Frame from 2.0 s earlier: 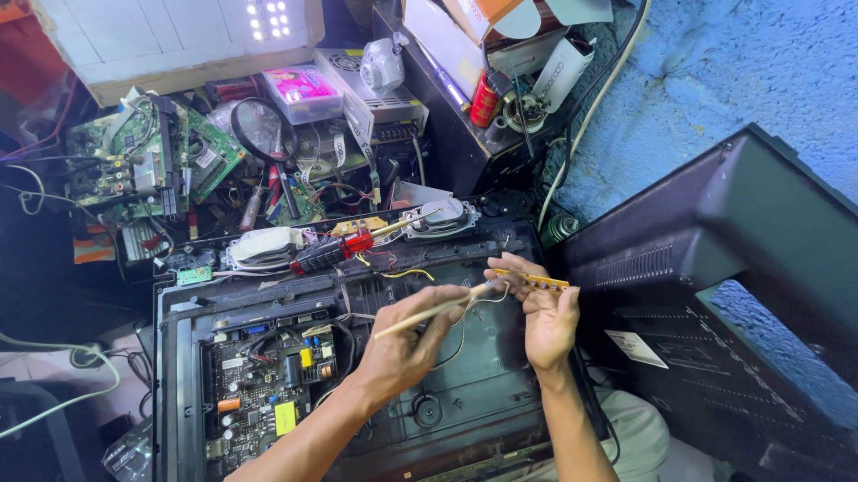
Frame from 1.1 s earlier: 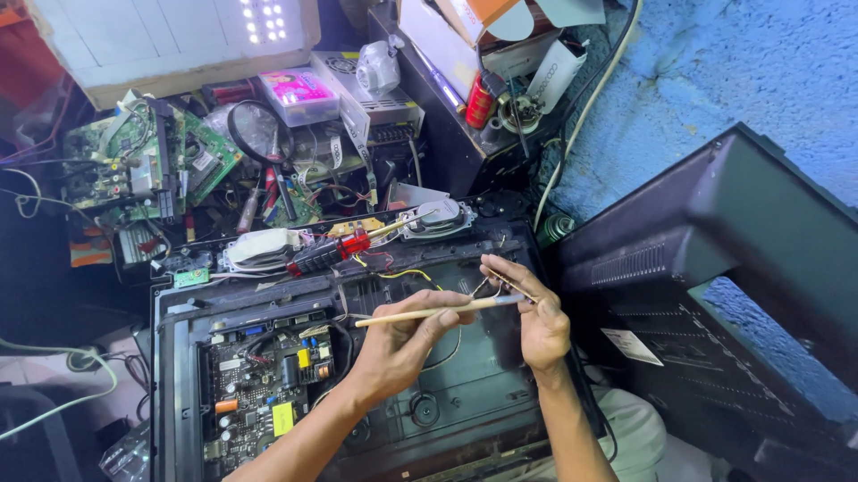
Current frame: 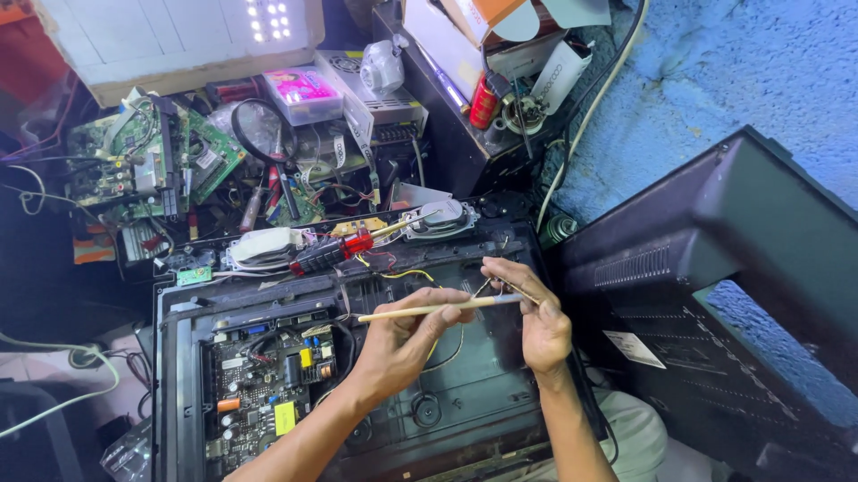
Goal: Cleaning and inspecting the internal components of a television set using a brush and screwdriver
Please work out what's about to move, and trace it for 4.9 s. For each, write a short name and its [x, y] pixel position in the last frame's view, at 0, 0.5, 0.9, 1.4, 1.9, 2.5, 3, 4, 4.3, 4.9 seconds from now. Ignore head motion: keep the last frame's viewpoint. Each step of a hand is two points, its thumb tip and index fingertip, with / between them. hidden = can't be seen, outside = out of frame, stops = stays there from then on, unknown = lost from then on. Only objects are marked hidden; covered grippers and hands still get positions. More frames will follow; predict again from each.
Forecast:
wooden-handled paintbrush: [442, 308] [431, 304] [429, 306] [438, 312] [442, 315] [454, 329] [461, 337] [463, 347] [451, 330] [462, 349]
left hand: [457, 311]/[470, 301] [448, 303]/[461, 294] [447, 302]/[458, 293] [456, 312]/[467, 299] [458, 316]/[469, 302] [470, 332]/[479, 316] [473, 339]/[488, 320] [480, 350]/[490, 336] [468, 336]/[477, 312] [483, 353]/[493, 334]
right hand: [544, 302]/[491, 269] [565, 294]/[495, 273] [570, 289]/[497, 277] [564, 288]/[504, 280] [562, 284]/[504, 275] [558, 284]/[502, 267] [560, 284]/[502, 267] [554, 283]/[488, 268] stops

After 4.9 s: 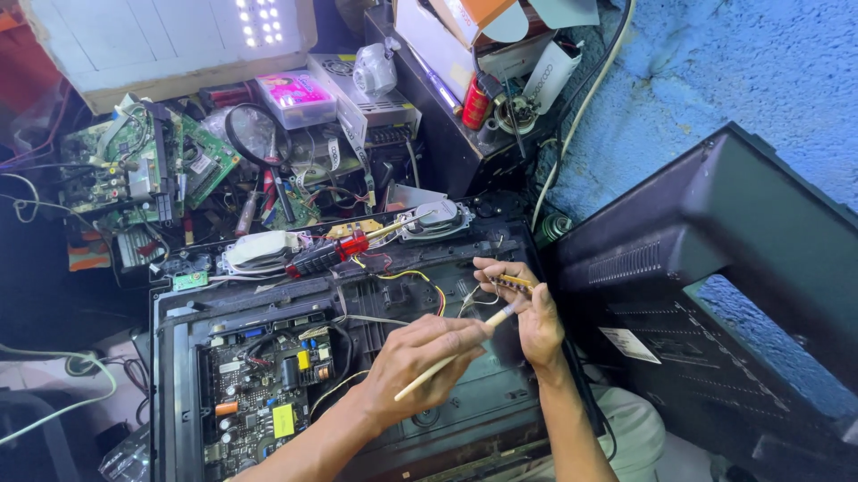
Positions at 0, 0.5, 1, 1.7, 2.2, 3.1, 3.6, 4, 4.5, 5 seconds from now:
wooden-handled paintbrush: [459, 349] [452, 339] [454, 341] [459, 352] [460, 349] [458, 347] [451, 333] [453, 340] [447, 332] [449, 329]
left hand: [479, 353]/[489, 334] [470, 341]/[478, 320] [470, 343]/[479, 322] [479, 354]/[488, 336] [480, 351]/[488, 331] [480, 349]/[486, 330] [470, 336]/[477, 316] [473, 340]/[479, 324] [466, 333]/[470, 314] [465, 332]/[471, 317]
right hand: [544, 284]/[488, 275] [545, 284]/[488, 276] [542, 293]/[489, 274] [558, 284]/[488, 278] [555, 284]/[494, 272] [560, 281]/[494, 274] stops

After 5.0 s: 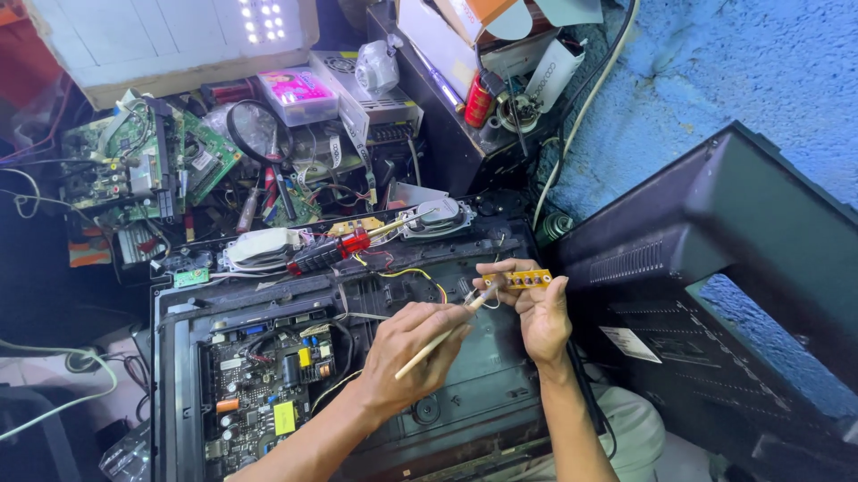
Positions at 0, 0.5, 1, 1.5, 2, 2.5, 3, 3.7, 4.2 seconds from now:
wooden-handled paintbrush: [449, 328] [444, 323] [436, 325] [449, 333] [453, 344] [450, 343] [461, 351] [439, 325] [445, 333]
left hand: [466, 331]/[472, 315] [462, 323]/[465, 308] [457, 319]/[463, 311] [469, 332]/[471, 322] [477, 341]/[477, 328] [468, 342]/[477, 321] [478, 355]/[486, 336] [459, 319]/[465, 305] [466, 329]/[471, 316]
right hand: [563, 280]/[493, 270] [561, 278]/[496, 267] [568, 277]/[496, 272] [563, 277]/[493, 270] [565, 280]/[484, 278] [538, 281]/[482, 276] [535, 282]/[483, 274] [565, 279]/[489, 270] [553, 280]/[498, 265]

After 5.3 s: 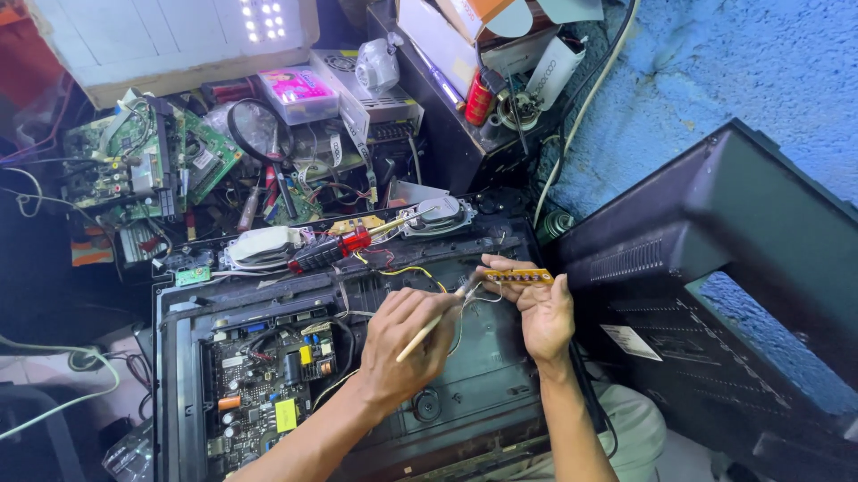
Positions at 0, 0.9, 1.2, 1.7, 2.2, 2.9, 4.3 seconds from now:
wooden-handled paintbrush: [437, 319] [412, 291] [434, 287] [472, 269] [488, 282] [491, 290] [491, 301]
narrow yellow button circuit board: [517, 276] [537, 343] [533, 322] [515, 337] [519, 338] [536, 319] [527, 264]
left hand: [456, 310]/[457, 304] [426, 293]/[425, 282] [455, 292]/[449, 286] [494, 271]/[490, 265] [507, 281]/[506, 276] [514, 293]/[503, 293] [521, 304]/[508, 301]
right hand: [564, 275]/[494, 268] [550, 382]/[500, 325] [532, 328]/[529, 309] [523, 355]/[518, 341] [526, 356]/[518, 338] [543, 327]/[537, 314] [569, 262]/[537, 239]

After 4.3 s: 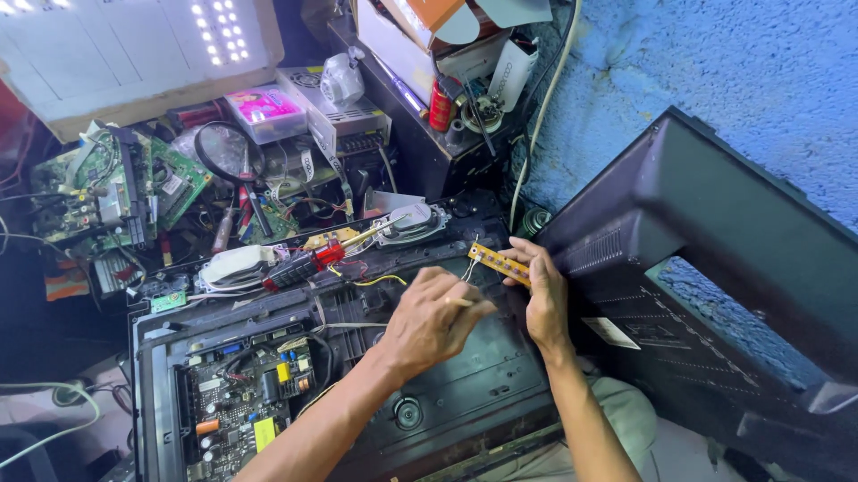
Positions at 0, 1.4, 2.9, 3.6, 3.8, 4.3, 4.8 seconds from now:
wooden-handled paintbrush: [464, 303] [466, 304] [468, 322] [468, 315] [479, 320] stops
left hand: [492, 304]/[480, 302] [495, 308]/[483, 309] [499, 316]/[497, 311] [498, 316]/[493, 308] [505, 330]/[499, 321] [510, 335]/[507, 324] [510, 332]/[507, 321]
right hand: [541, 258]/[511, 238] [559, 264]/[509, 235] [555, 265]/[505, 237] [562, 265]/[507, 236] [565, 266]/[508, 236] [570, 266]/[509, 236] [572, 267]/[510, 236]

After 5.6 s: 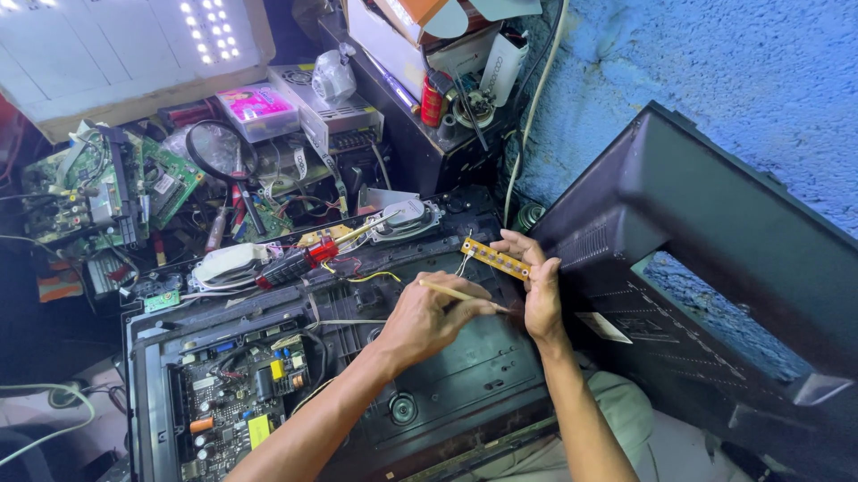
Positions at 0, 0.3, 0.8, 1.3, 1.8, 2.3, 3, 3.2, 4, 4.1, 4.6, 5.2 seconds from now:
wooden-handled paintbrush: [465, 296] [462, 298] [457, 303] [456, 305] [444, 273] [447, 287] [421, 260] [414, 258] [442, 275] [448, 274] [441, 264] [508, 295]
narrow yellow button circuit board: [496, 258] [496, 259] [496, 261] [492, 260] [492, 259] [492, 259] [482, 260] [476, 256] hidden hidden hidden [447, 251]
left hand: [493, 308]/[493, 303] [488, 305]/[491, 301] [491, 304]/[480, 307] [485, 297]/[474, 296] [461, 282]/[443, 308] [473, 282]/[465, 286] [438, 260]/[440, 237] [432, 256]/[431, 233] [458, 280]/[467, 257] [459, 279]/[469, 258] [438, 279]/[457, 243] [427, 260]/[440, 237]
right hand: [567, 261]/[503, 230] [565, 258]/[504, 232] [562, 261]/[506, 232] [534, 255]/[505, 235] [535, 256]/[503, 233] [532, 260]/[503, 235] [482, 277]/[489, 252] [487, 268]/[480, 248] [473, 276]/[467, 244] [476, 274]/[466, 244] [467, 275]/[468, 240] [526, 315]/[509, 299]

